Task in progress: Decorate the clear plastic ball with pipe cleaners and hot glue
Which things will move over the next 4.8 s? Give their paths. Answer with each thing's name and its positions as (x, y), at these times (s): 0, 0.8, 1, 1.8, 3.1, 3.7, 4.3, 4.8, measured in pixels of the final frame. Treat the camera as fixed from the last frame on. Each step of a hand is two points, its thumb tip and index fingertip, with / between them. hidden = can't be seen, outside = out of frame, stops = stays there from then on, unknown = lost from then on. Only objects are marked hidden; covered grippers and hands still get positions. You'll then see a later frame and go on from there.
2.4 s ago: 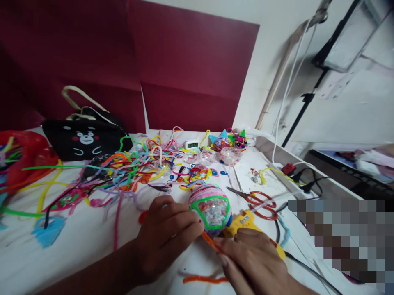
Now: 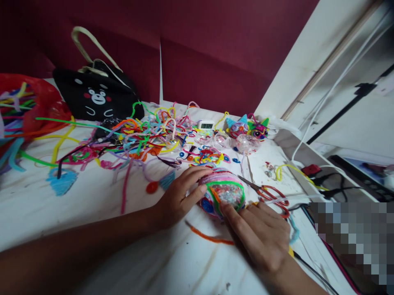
clear plastic ball decorated with pipe cleaners: (223, 193) (222, 193) (222, 192) (223, 192) (225, 192) (223, 188) (214, 176) (209, 170)
orange pipe cleaner: (225, 242) (226, 240) (224, 240) (225, 238) (265, 233) (240, 277) (251, 270) hidden
yellow hot glue gun: (281, 215) (281, 215) (281, 215) (281, 215) (281, 215) (256, 214) (271, 211) hidden
left hand: (205, 186)/(214, 174) (206, 186)/(214, 173) (206, 186)/(214, 174) (208, 195)/(215, 174) (224, 221)/(220, 168) (222, 213)/(216, 166) (216, 199)/(205, 157) (210, 187)/(201, 153)
right hand: (230, 218)/(222, 204) (229, 215)/(221, 201) (229, 216)/(222, 204) (231, 215)/(224, 200) outside/(223, 245) (269, 234)/(264, 224) (292, 235)/(281, 214) unknown

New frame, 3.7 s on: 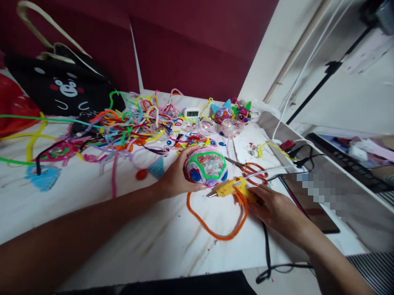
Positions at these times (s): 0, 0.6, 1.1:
clear plastic ball decorated with pipe cleaners: (206, 167) (198, 157) (191, 152)
orange pipe cleaner: (227, 238) (233, 229) hidden
yellow hot glue gun: (238, 187) (248, 180) hidden
left hand: (207, 188)/(199, 148) (200, 176)/(188, 141) (192, 165)/(184, 137)
right hand: (249, 202)/(245, 195) (264, 197)/(258, 183) unknown

